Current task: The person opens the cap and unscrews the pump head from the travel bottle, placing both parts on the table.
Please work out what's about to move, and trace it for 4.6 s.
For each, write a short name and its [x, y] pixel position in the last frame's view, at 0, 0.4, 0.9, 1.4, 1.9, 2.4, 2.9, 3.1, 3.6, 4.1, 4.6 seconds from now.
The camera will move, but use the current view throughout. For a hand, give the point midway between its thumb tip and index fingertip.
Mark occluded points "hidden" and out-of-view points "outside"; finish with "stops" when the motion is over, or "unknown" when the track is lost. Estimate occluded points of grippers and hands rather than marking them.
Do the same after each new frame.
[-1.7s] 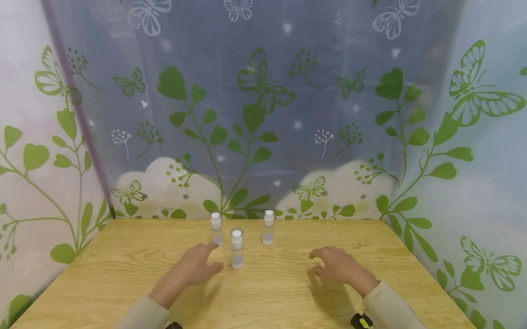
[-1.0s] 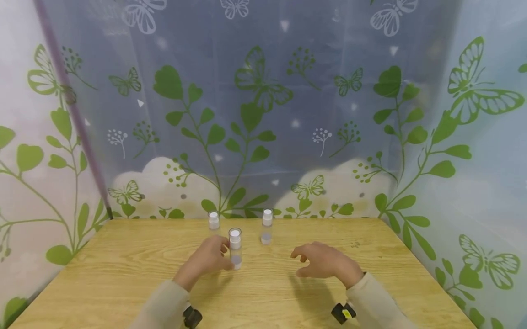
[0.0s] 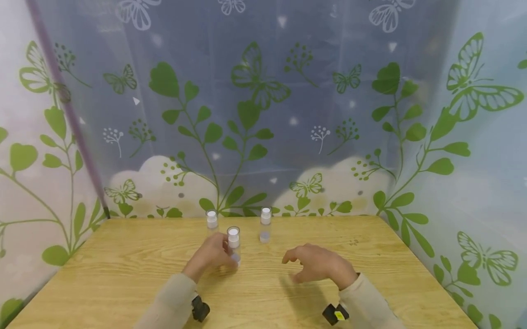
clear travel bottle body: [235, 255] [233, 257] [229, 264] [230, 277] [233, 284] [234, 287] [236, 288] [237, 289] [239, 291] stops
clear plastic cap: [233, 233] [233, 233] [238, 241] [247, 255] [254, 267] [256, 271] [257, 273] [259, 274] [262, 276] stops
white pump head: [233, 239] [233, 238] [236, 247] [243, 261] [248, 271] [251, 275] [251, 277] [253, 278] [257, 280] stops
left hand: [236, 254] [236, 256] [234, 265] [234, 277] [234, 284] [235, 287] [236, 288] [237, 289] [239, 290] [245, 292] [246, 292]
right hand: [287, 269] [283, 273] [283, 274] [283, 273] [280, 269] [280, 267] [280, 267] [279, 268] [272, 266] [260, 272] [262, 274]

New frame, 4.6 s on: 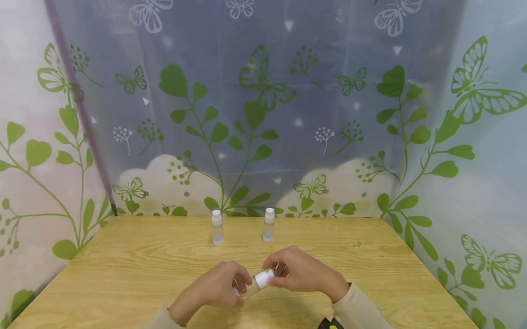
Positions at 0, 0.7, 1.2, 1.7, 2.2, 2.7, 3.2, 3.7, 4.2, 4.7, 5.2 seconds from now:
clear travel bottle body: [245, 290] [247, 291] [247, 293] [248, 293] [246, 292] [245, 290] [240, 287] [236, 288] [232, 289] [225, 289] [222, 286]
clear plastic cap: [268, 275] [270, 279] [268, 284] [269, 284] [268, 283] [267, 277] [264, 271] [263, 271] [260, 270] [273, 257] [276, 264]
white pump head: [263, 279] [265, 282] [264, 285] [265, 286] [263, 284] [262, 279] [259, 275] [256, 275] [253, 274] [246, 277] [243, 274]
left hand: [249, 289] [252, 290] [251, 292] [252, 293] [249, 292] [248, 288] [247, 285] [244, 286] [236, 285] [231, 288] [228, 285]
right hand: [265, 272] [265, 275] [264, 279] [264, 280] [262, 279] [261, 275] [259, 271] [256, 271] [259, 266] [274, 254] [276, 260]

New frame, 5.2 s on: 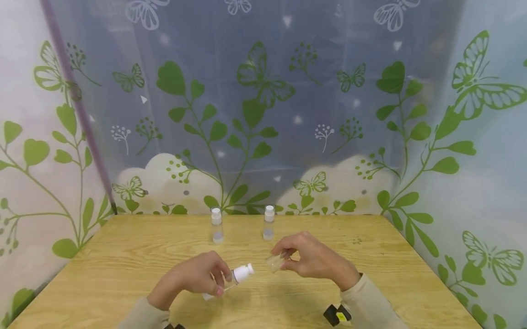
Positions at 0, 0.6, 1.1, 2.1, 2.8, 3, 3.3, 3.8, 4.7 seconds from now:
clear plastic cap: [276, 262] [278, 270] [280, 275] [287, 273] [297, 266] [302, 261] [307, 257] [317, 250] [328, 242]
right hand: [275, 258] [278, 264] [278, 269] [285, 268] [294, 262] [298, 258] [303, 254] [313, 246] [325, 237]

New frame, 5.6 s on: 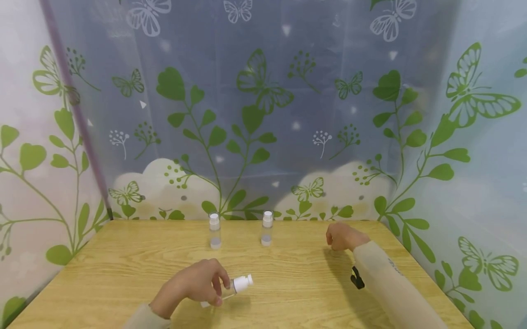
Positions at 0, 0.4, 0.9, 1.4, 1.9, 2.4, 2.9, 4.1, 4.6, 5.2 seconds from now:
clear travel bottle body: [221, 292] [221, 292] [222, 293] [223, 294] [225, 296] [228, 299] [230, 300] [234, 303] [237, 304] [239, 303]
white pump head: [242, 283] [242, 283] [243, 283] [244, 284] [247, 287] [249, 290] [250, 292] [256, 294] stops
left hand: [226, 290] [226, 290] [227, 290] [228, 291] [230, 294] [232, 295] [234, 298] [238, 301] [240, 302] [243, 302]
right hand: [329, 242] [332, 238] [318, 235] [300, 252] [290, 260] [283, 271] [281, 276] [266, 279] [261, 284] [258, 290]

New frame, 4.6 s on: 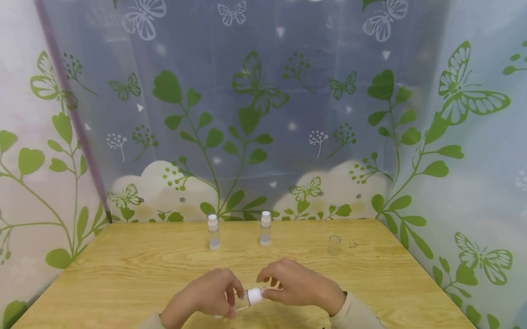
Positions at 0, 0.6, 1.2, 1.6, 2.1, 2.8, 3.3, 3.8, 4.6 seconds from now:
right hand: [259, 283] [257, 289] [256, 291] [257, 292] [256, 290] [253, 289] [254, 292] [255, 294] [254, 290]

